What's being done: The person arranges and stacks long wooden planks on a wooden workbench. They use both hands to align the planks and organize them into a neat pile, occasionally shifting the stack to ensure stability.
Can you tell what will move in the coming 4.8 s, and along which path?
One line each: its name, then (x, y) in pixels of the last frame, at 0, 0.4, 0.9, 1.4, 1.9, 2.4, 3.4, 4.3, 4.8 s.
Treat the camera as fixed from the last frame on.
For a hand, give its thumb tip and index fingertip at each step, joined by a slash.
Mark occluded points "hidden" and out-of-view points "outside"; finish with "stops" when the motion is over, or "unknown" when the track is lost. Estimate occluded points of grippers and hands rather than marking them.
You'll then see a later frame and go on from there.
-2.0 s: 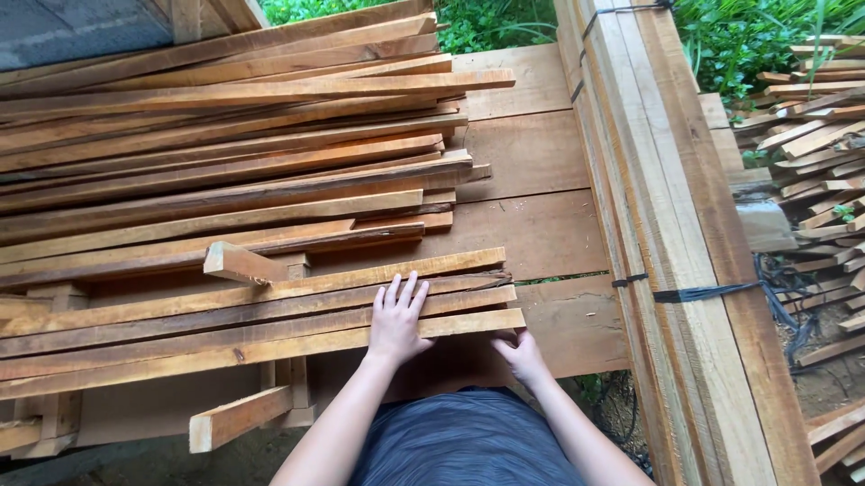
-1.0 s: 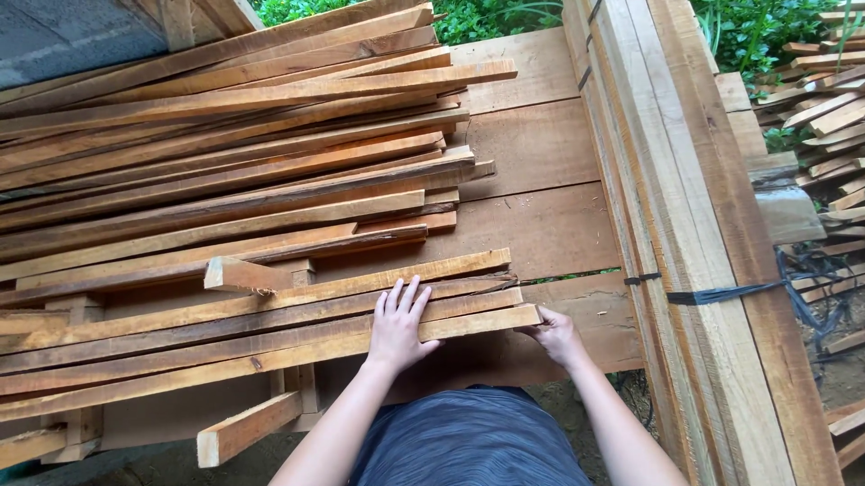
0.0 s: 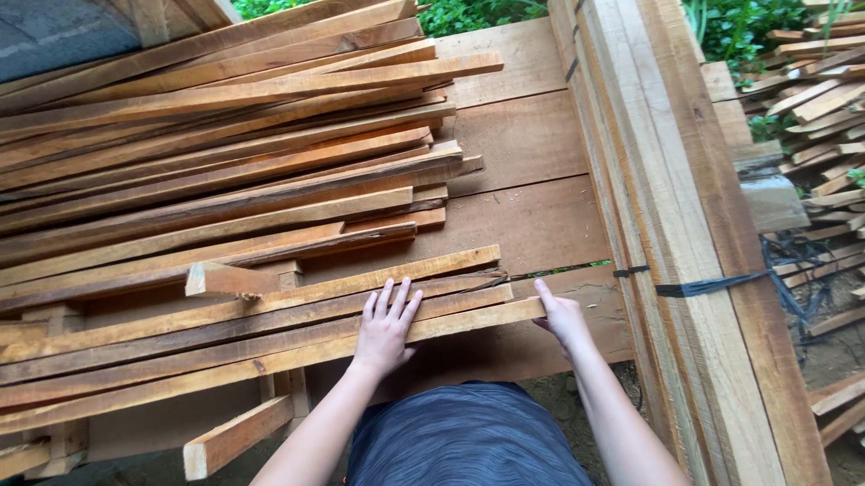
pale plank with pointed tip: (230, 373) (226, 373) (217, 373) (203, 378) stops
left hand: (412, 351)/(417, 292) (417, 348)/(417, 291) (417, 349)/(418, 291) (412, 347)/(419, 291) (412, 348)/(418, 291) (410, 344)/(415, 292) (194, 400)/(174, 336) (116, 418)/(90, 361) (105, 409)/(85, 353)
right hand: (542, 283)/(531, 305) (527, 291)/(522, 304) (515, 296)/(509, 307) (513, 261)/(494, 270) (498, 268)/(500, 262) (408, 341)/(417, 295) (297, 364)/(338, 317) (89, 430)/(113, 362) (125, 410)/(126, 349)

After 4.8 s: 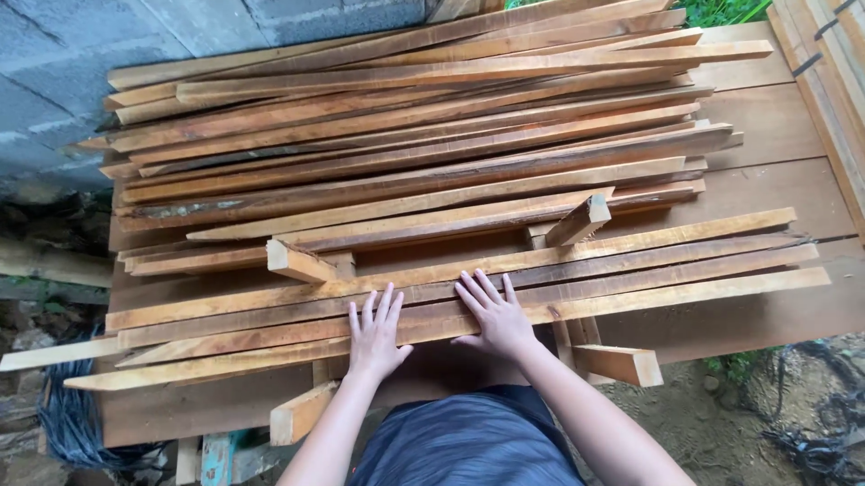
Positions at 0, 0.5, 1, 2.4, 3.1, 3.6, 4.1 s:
pale plank with pointed tip: (446, 327) (446, 327) (446, 327) (446, 327) (330, 343) (306, 343) (306, 338)
golden square-ended plank: (456, 270) (456, 270) (456, 270) (456, 270) (340, 285) (324, 285) (299, 283)
left hand: (409, 348)/(398, 290) (397, 347)/(394, 287) (408, 355)/(401, 295) (396, 343)/(402, 345) (241, 372)/(257, 347) (234, 364)/(255, 341) (248, 404)/(271, 392)
right hand: (455, 343)/(458, 283) (467, 343)/(455, 278) (450, 333)/(460, 265) (397, 284)/(388, 254) (215, 331)/(251, 296) (206, 328)/(239, 316) (252, 333)/(232, 307)

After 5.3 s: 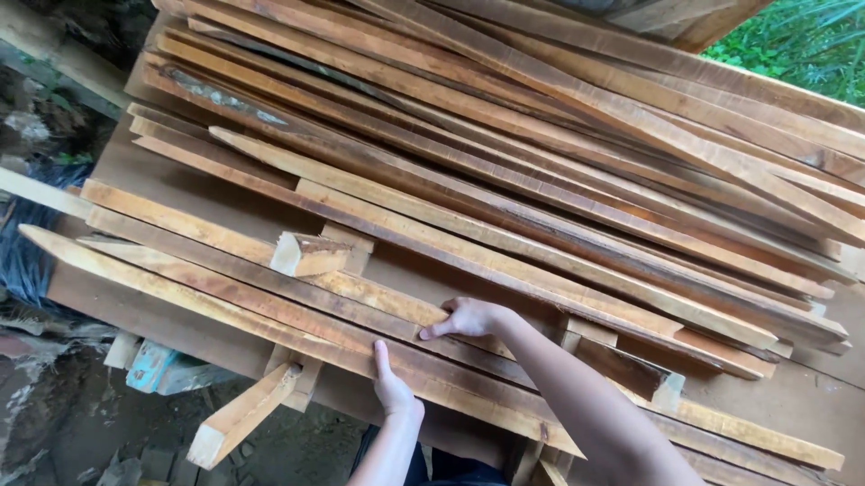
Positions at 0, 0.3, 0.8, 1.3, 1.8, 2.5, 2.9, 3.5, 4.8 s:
pale plank with pointed tip: (392, 375) (389, 371) (388, 372) (416, 383) (423, 409) (423, 409) (423, 409) (423, 409) (411, 404)
reddish-brown tapered plank: (426, 364) (423, 363) (422, 361) (451, 381) stops
long dark plank with pale end: (365, 317) (362, 314) (362, 314) (402, 343) stops
golden square-ended plank: (426, 316) (423, 312) (421, 312) (448, 326) (461, 352) stops
left hand: (375, 345)/(379, 341) (370, 340)/(375, 336) (365, 339)/(371, 338) (380, 344)/(346, 346) (397, 403)/(425, 344) (396, 413)/(428, 351) (396, 415)/(428, 352) (397, 420)/(428, 354) (384, 416)/(429, 367)
right hand: (424, 337)/(447, 306) (417, 333)/(443, 302) (411, 332)/(434, 299) (421, 331)/(459, 317) (433, 388)/(476, 347) (438, 431)/(444, 417) (496, 437)/(491, 427) (516, 434)/(520, 416) (481, 417)/(459, 405)

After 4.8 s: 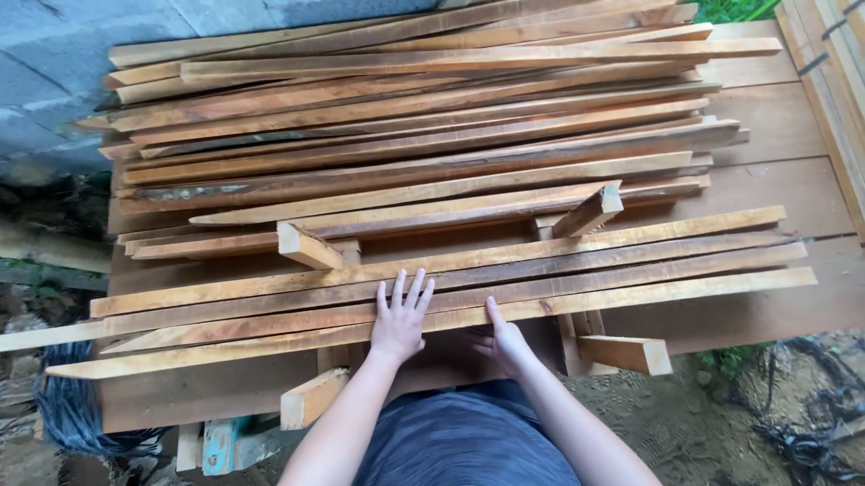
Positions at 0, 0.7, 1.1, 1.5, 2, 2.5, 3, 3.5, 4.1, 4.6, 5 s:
pale plank with pointed tip: (435, 320) (434, 320) (443, 316) (452, 325) (449, 327) (442, 320) (439, 316) (444, 319) (439, 323) (361, 321) (344, 329)
reddish-brown tapered plank: (457, 298) (453, 308) (462, 303) (471, 308) (467, 312) (460, 308) (459, 304) (464, 303) (458, 303) (378, 298) (327, 306)
long dark plank with pale end: (404, 286) (400, 300) (406, 297) (419, 300) (412, 311) (405, 313) (406, 313) (410, 312) (403, 305) (346, 303) (310, 302)
golden square-ended plank: (445, 262) (442, 272) (448, 268) (459, 275) (453, 282) (445, 283) (446, 281) (450, 281) (444, 279) (394, 275) (329, 270)
left hand: (421, 342)/(432, 282) (455, 300)/(426, 277) (456, 296)/(430, 269) (465, 305)/(438, 277) (467, 296)/(443, 271) (464, 293)/(439, 265) (462, 290)/(437, 265) (463, 287)/(436, 264) (463, 283)/(435, 271) (372, 339)/(362, 323) (240, 331)/(220, 358)
right hand: (493, 302)/(478, 313) (448, 266)/(477, 262) (446, 266)/(482, 267) (451, 274)/(484, 276) (454, 264)/(472, 273) (452, 264)/(471, 273) (456, 264)/(474, 273) (441, 265)/(451, 276) (455, 256)/(464, 265) (362, 317)/(344, 284) (232, 309)/(242, 280)

